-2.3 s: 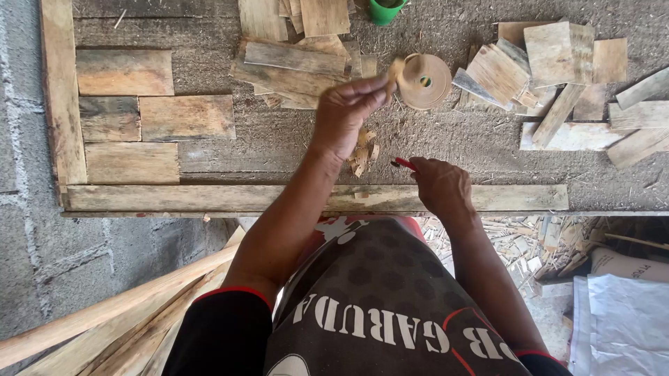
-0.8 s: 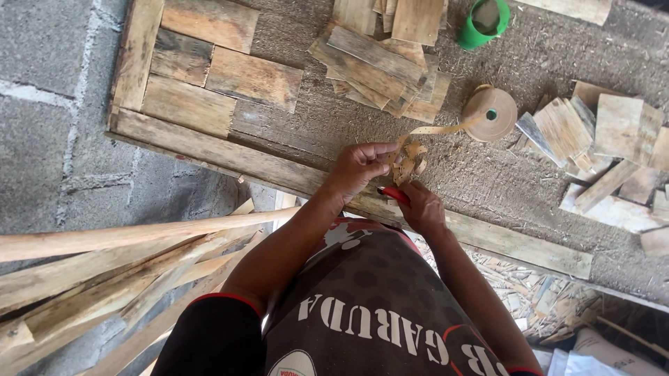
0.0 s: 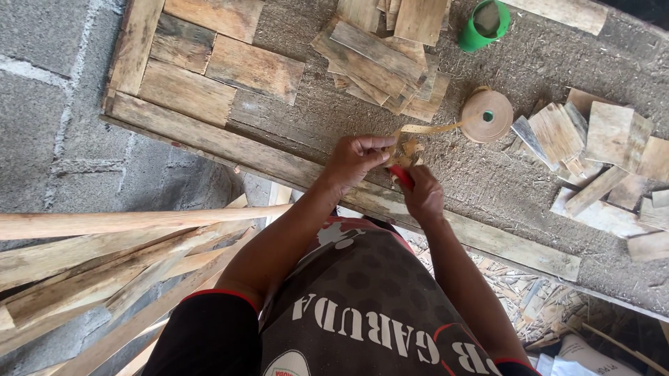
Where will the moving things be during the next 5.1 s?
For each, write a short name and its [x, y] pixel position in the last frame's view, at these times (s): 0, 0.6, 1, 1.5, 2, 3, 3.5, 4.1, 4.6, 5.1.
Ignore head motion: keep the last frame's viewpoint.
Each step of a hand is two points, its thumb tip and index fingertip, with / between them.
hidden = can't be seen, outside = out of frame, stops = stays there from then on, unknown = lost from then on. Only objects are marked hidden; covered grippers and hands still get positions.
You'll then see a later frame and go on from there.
red utility knife: [401, 175] [454, 190] [439, 185] [438, 183] [434, 179] [423, 178] [447, 181] [437, 179] [435, 178] [429, 178]
strip of brown paper tape: [399, 134] [415, 138] [425, 141] [416, 142] [417, 143] [415, 139] [419, 138] stops
left hand: [387, 154]/[392, 140] [401, 173]/[411, 155] [411, 179]/[422, 160] [408, 168]/[415, 151] [403, 171]/[414, 154] [402, 169]/[410, 154] [402, 156]/[409, 149] [403, 178]/[419, 155] [400, 176]/[419, 155] [399, 178]/[417, 163]
right hand: [398, 177]/[403, 174] [460, 199]/[454, 190] [444, 193]/[443, 185] [445, 190]/[444, 183] [442, 190]/[442, 182] [438, 191]/[436, 188] [453, 195]/[455, 184] [444, 192]/[443, 182] [443, 191]/[441, 180] [442, 191]/[440, 188]

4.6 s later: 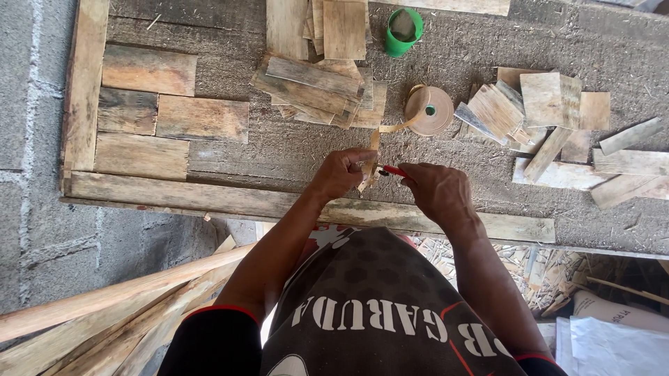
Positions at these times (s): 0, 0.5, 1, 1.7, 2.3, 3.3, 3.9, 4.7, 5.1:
red utility knife: [392, 170] [389, 172] [400, 177] [408, 175] [413, 175] [394, 169] [393, 169] [403, 171] [403, 173]
left hand: [361, 176]/[373, 153] [362, 178]/[375, 160] [361, 161]/[370, 152] [357, 163]/[369, 158] [361, 152]/[361, 140] [364, 176]/[373, 152] [362, 177]/[374, 152] [358, 158]/[365, 149] [360, 158]/[363, 146]
right hand: [402, 180]/[399, 171] [403, 181]/[401, 178] [413, 188]/[413, 186] [419, 186]/[416, 181] [418, 184]/[420, 172] [403, 180]/[400, 167] [401, 179]/[399, 169] [417, 181]/[416, 179] [410, 181]/[408, 170]

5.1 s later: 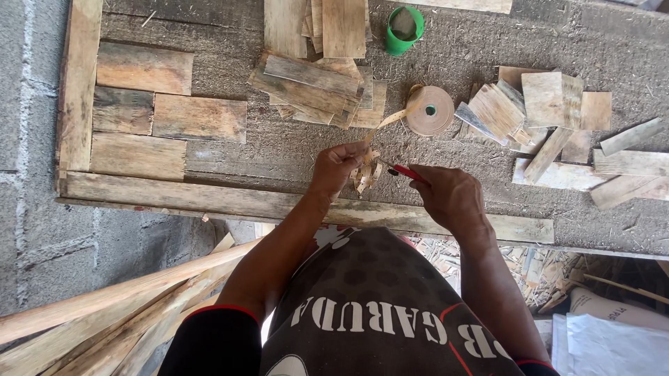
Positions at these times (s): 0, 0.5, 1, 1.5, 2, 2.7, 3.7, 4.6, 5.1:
red utility knife: [405, 172] [402, 170] [397, 169] [387, 170] [405, 172] [411, 172] [395, 170] [402, 172] [409, 170]
left hand: [361, 156]/[363, 145] [366, 163]/[370, 154] [367, 171]/[372, 152] [368, 172]/[376, 158] [358, 164]/[369, 146] [364, 160]/[368, 143] [366, 177]/[374, 152] [363, 160]/[370, 142] [364, 156]/[370, 143]

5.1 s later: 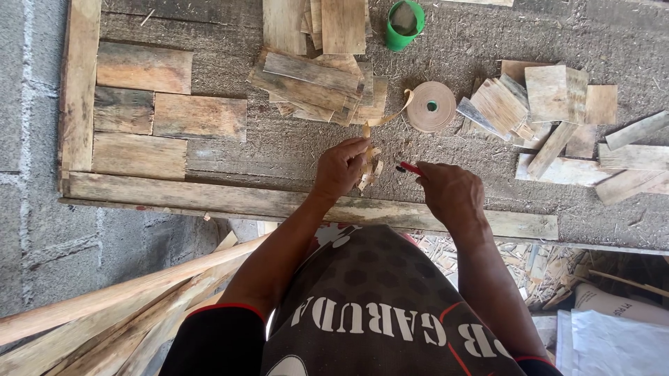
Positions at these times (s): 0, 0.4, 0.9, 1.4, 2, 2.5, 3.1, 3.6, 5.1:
red utility knife: [409, 167] [411, 168] [402, 169] [396, 169] [393, 169] [383, 168] [408, 170] [411, 169] [457, 205]
strip of brown paper tape: [367, 128] [370, 131] [379, 134] [379, 136] [379, 137] [378, 135] [365, 130] [366, 130] [418, 103]
left hand: [363, 153]/[369, 140] [364, 152]/[367, 147] [368, 173]/[373, 151] [365, 176]/[374, 152] [362, 176]/[372, 153] [363, 175]/[372, 154] [362, 158]/[366, 145] [363, 162]/[366, 145] [419, 125]/[418, 116]
right hand: [420, 180]/[417, 170] [420, 179]/[417, 168] [409, 178]/[407, 167] [404, 180]/[403, 170] [402, 179]/[400, 171] [399, 179]/[393, 172] [419, 180]/[418, 174] [420, 181]/[418, 171] [462, 218]/[465, 208]

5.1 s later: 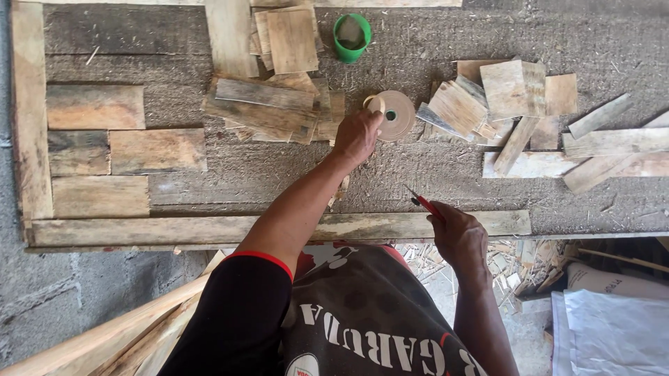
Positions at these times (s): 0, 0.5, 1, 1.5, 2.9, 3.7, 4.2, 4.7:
red utility knife: [424, 204] [421, 197] [404, 183] [423, 201] [411, 200] [375, 158] [388, 138] [376, 135]
strip of brown paper tape: [375, 106] [358, 118] [357, 87] [370, 77] [353, 78] [341, 148] [346, 124] [341, 155]
left hand: [379, 127]/[377, 118] [347, 111]/[351, 97] [328, 110]/[325, 115] [357, 102]/[368, 94] [370, 103]/[371, 107] [343, 130]/[345, 120] [336, 152]/[337, 153] [341, 185]/[343, 183]
right hand: [430, 217]/[433, 206] [427, 208]/[429, 196] [410, 195]/[411, 184] [428, 213]/[430, 202] [416, 210]/[416, 197] [353, 177]/[359, 177] [358, 160]/[362, 169] [351, 150]/[357, 155]

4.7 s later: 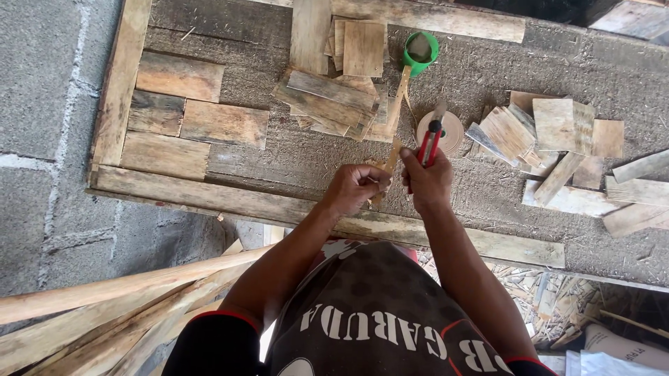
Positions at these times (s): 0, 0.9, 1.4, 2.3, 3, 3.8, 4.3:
red utility knife: [430, 142] [400, 191] [387, 190] [423, 181] [399, 187] [399, 185] [396, 182]
strip of brown paper tape: [394, 155] [384, 150] [381, 148] [380, 140] [372, 147] [382, 151] [383, 150]
left hand: [386, 184]/[387, 183] [374, 188]/[382, 170] [370, 185]/[379, 172] [373, 160]/[375, 158] [365, 173]/[368, 166] [369, 185]/[378, 167] [374, 180]/[380, 166]
right hand: [404, 151]/[407, 159] [408, 199]/[405, 191] [399, 200]/[403, 200] [426, 192]/[428, 190] [406, 194]/[404, 188] stops

